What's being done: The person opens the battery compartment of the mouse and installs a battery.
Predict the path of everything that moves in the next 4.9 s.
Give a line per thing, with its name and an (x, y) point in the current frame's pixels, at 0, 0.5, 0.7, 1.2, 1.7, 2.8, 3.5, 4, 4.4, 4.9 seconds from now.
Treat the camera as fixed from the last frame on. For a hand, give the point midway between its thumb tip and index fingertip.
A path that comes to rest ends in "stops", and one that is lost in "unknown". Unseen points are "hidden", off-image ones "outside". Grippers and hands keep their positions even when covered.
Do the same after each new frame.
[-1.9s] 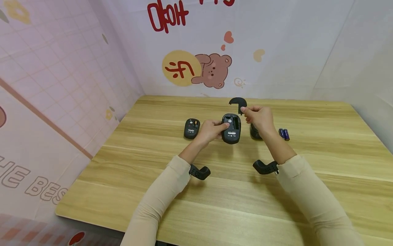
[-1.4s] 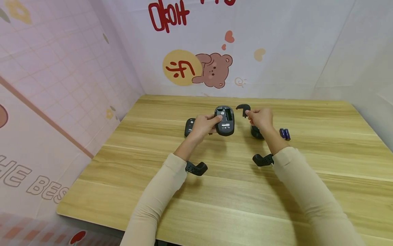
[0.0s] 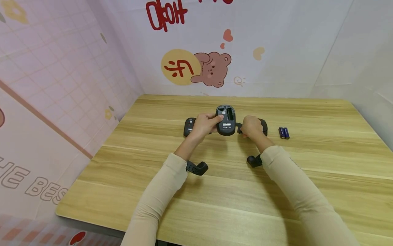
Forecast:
black wireless mouse: (225, 120) (226, 121) (229, 121) (232, 123) (231, 123) (233, 124) stops
blue AA battery: (281, 133) (281, 133) (281, 133) (281, 133) (280, 131) (272, 115) (253, 111) (242, 114) (240, 119) (238, 121)
left hand: (223, 115) (225, 116) (226, 117) (229, 119) (229, 120) stops
right hand: (245, 131) (251, 124) (266, 116) (282, 129) (281, 131) (273, 113) (256, 108) (244, 111) (241, 113) (238, 115)

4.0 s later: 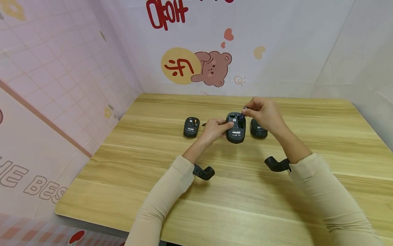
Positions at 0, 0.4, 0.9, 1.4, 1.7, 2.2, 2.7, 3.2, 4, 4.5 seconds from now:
blue AA battery: (243, 113) (241, 119) stops

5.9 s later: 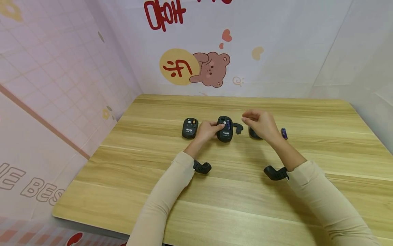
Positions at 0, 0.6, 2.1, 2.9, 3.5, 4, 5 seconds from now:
black wireless mouse: (225, 129) (224, 131) (221, 130) (219, 136) stops
black wireless mouse: (255, 132) (255, 132) (255, 132) (255, 132) (255, 132) (257, 129) (253, 120)
left hand: (223, 124) (223, 127) (220, 123) (216, 115) (242, 108) (255, 124) (250, 118)
right hand: (244, 118) (243, 118) (244, 118) (255, 116) (262, 124) (261, 130) (261, 121)

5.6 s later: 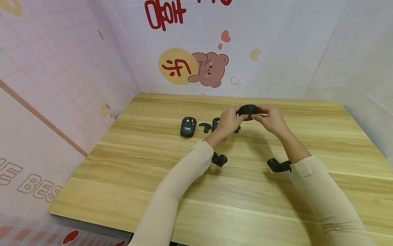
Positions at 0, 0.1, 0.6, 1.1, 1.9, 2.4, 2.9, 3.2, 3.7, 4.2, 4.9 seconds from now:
black wireless mouse: (247, 112) (247, 112) (239, 118) (238, 119) (237, 124) (235, 125) stops
black battery cover: hidden hidden (241, 107) (239, 108) (238, 114) (237, 114) (236, 112) (235, 112) (236, 110) (239, 107) (240, 106)
left hand: (248, 111) (247, 111) (239, 112) (238, 112) (236, 119) stops
right hand: (255, 111) (254, 110) (245, 112) (244, 110) (240, 115) (239, 116) (237, 118) (237, 117) (239, 114) (241, 114) (243, 114)

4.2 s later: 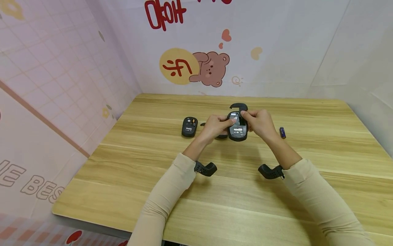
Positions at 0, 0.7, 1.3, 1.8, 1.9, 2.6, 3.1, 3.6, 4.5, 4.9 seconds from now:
black battery cover: (241, 107) (241, 105) (242, 104) (255, 102) (257, 104) (272, 119) (270, 126) (269, 128) stops
right hand: (242, 114) (244, 113) (247, 113) (259, 109) (262, 111) (278, 123) (276, 129) (276, 132) (277, 122) (281, 127)

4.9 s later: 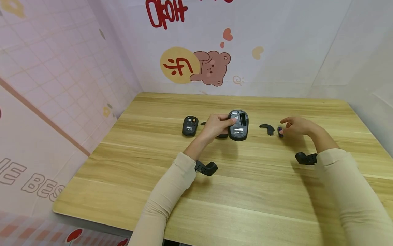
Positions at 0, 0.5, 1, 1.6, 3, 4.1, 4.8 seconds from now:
blue AA battery: (280, 132) (280, 130) (279, 126) (275, 123) (256, 114) (245, 120) (243, 120)
right hand: (281, 127) (280, 130) (278, 127) (276, 119) (259, 110) (246, 115) (244, 116)

